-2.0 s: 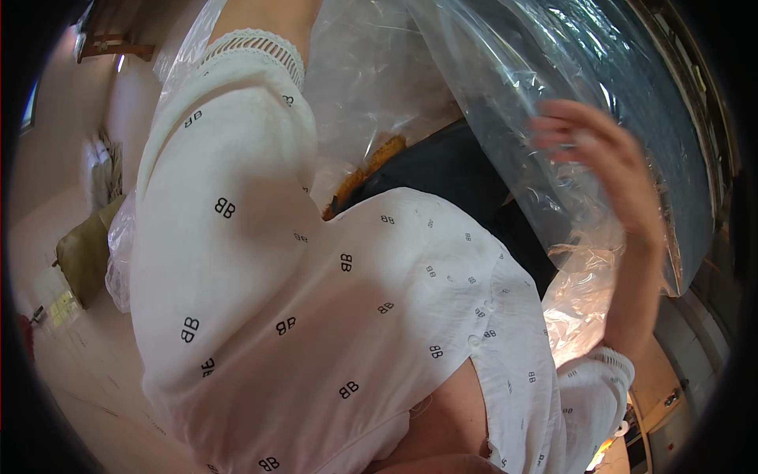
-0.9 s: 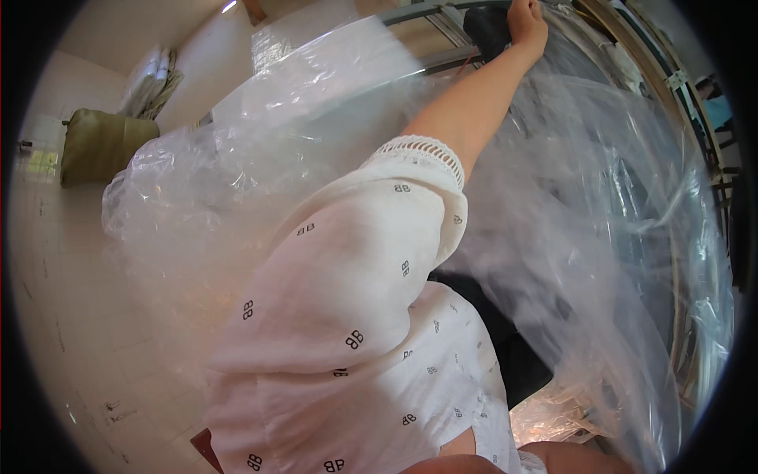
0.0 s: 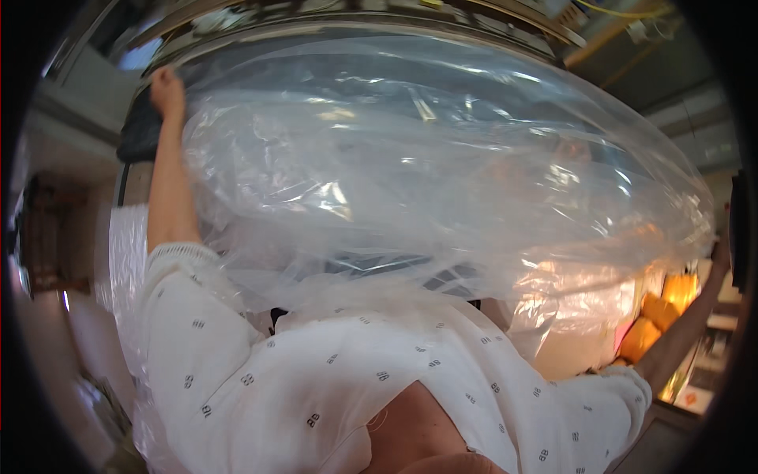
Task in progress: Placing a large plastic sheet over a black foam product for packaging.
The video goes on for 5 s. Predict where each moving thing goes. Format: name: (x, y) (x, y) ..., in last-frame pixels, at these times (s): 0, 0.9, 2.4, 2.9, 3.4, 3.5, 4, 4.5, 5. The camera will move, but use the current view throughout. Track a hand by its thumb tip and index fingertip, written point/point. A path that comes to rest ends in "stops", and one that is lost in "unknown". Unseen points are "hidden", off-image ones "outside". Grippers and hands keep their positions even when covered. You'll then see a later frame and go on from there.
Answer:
large clear plastic sheet: (432, 178) (397, 183) (359, 165) (339, 149) (341, 137) (339, 137) (334, 142) (332, 139) (321, 154)
left hand: (168, 81)/(165, 81) (126, 125)/(123, 126) (85, 145)/(84, 140) (166, 67)/(165, 70) (173, 63)/(166, 66) (173, 64)/(164, 67) (162, 72)/(160, 75) (159, 73)/(162, 75) (142, 81)/(150, 81)

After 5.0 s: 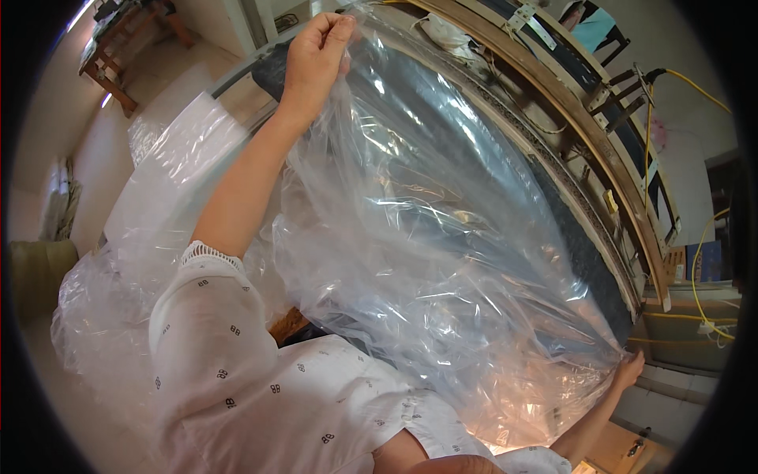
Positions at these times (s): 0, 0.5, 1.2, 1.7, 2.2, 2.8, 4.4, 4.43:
large clear plastic sheet: (438, 255) (426, 269) (425, 274) (456, 275) (461, 269) (460, 271) (479, 304) (478, 309)
left hand: (350, 22)/(355, 29) (318, 19)/(330, 13) (388, 18)/(394, 14) (467, 71)/(462, 71) (480, 83)/(475, 80) (445, 63)/(437, 63) (422, 299)/(420, 288) (417, 314)/(415, 303)
right hand: (632, 353)/(636, 349) (552, 297)/(559, 277) (501, 275)/(510, 255) (578, 210)/(574, 209) (580, 201)/(578, 202) (581, 202)/(579, 202) (467, 297)/(437, 275) (465, 301)/(433, 277)

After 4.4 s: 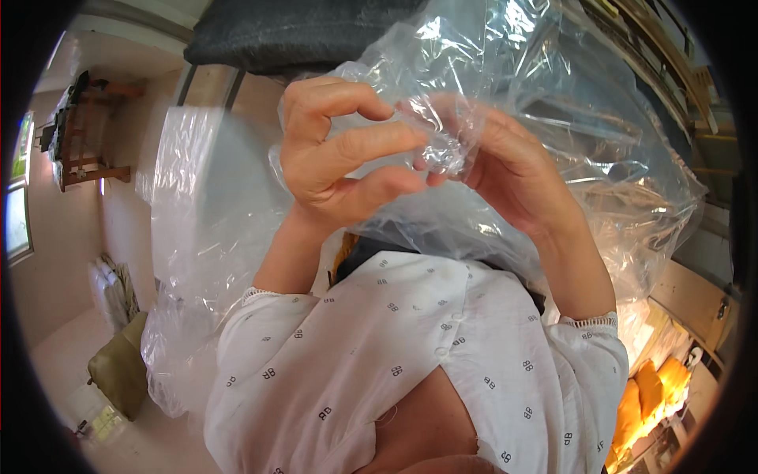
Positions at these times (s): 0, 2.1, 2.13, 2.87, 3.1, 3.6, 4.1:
large clear plastic sheet: (515, 148) (526, 181) (526, 181) (517, 201) (511, 196) (615, 199) (528, 147)
left hand: (417, 151)/(405, 137) outside outside (319, 14)/(312, 7) (114, 66)/(112, 70) outside/(227, 2) (215, 26)/(212, 31)
right hand: (470, 115)/(422, 106) (671, 168)/(676, 157) (664, 165)/(669, 154) (611, 217)/(614, 216) (586, 292)/(587, 290) unknown

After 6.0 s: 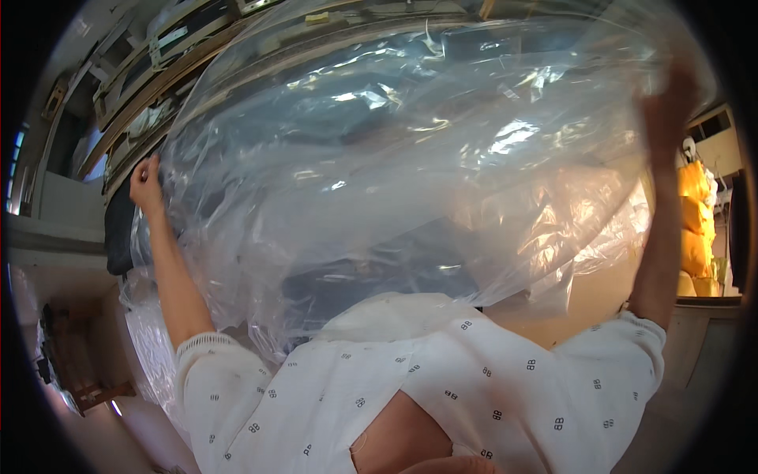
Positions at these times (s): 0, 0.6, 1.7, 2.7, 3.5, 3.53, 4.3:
large clear plastic sheet: (397, 184) (362, 197) (325, 184) (317, 171) (324, 153) (328, 147) (378, 168)
left hand: (148, 165)/(142, 168) (117, 228)/(111, 234) (86, 305)/(85, 300) (107, 192)/(106, 196) (100, 194)/(103, 198) (99, 189)/(101, 192) (428, 48)/(419, 47)
right hand: (582, 93)/(584, 53) (500, 83)/(501, 68) (480, 10)/(476, 6) (466, 17)/(475, 16) (523, 22)/(514, 26) (538, 30)/(528, 33) (487, 43)/(486, 36)

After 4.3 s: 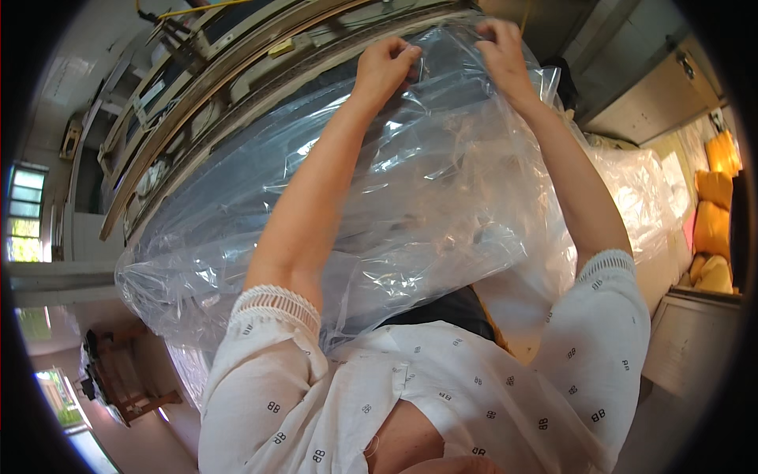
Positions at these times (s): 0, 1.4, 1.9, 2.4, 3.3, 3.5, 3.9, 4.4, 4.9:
large clear plastic sheet: (379, 201) (435, 279) (409, 208) (298, 266) (264, 294) (335, 218) (344, 226) (326, 227) (313, 249)
left hand: (414, 61)/(405, 59) (172, 201)/(176, 195) (170, 267)/(169, 259) (142, 242)/(143, 247) (142, 244)/(145, 243) (140, 182)/(143, 176) (146, 265)/(147, 262) (152, 277)/(153, 278) (133, 320)/(135, 318)
right hand: (486, 40)/(484, 32) (707, 200)/(700, 195) (504, 61)/(504, 48) (474, 20)/(480, 21) (351, 224)/(310, 213) unknown

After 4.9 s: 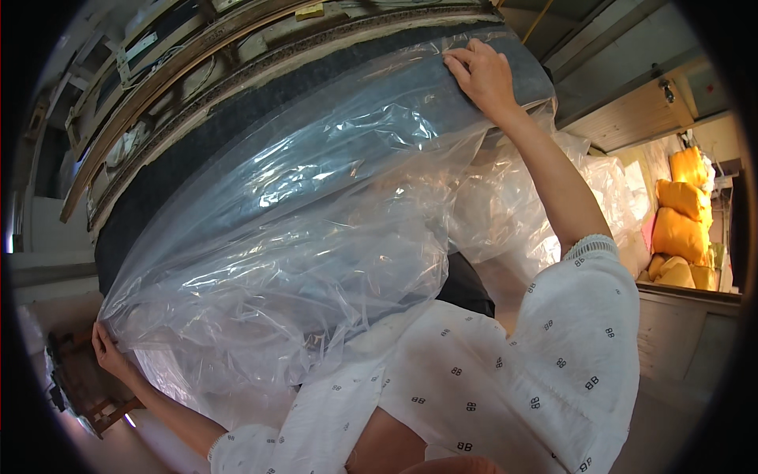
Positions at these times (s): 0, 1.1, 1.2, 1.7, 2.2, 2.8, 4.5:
large clear plastic sheet: (326, 231) (314, 204) (317, 194) (309, 187) (317, 176) (283, 242) (380, 174)
left hand: (99, 327)/(99, 323) (98, 228)/(99, 226) (98, 213)/(99, 211) (95, 211)/(95, 214) (88, 222)/(93, 222) (63, 370)/(61, 364) (181, 151)/(181, 144)
right hand: (451, 61)/(454, 54) (470, 11)/(469, 11) (469, 11)/(470, 11) (462, 6)/(478, 6) outside/(489, 4) (408, 59)/(406, 58) (487, 60)/(494, 50)

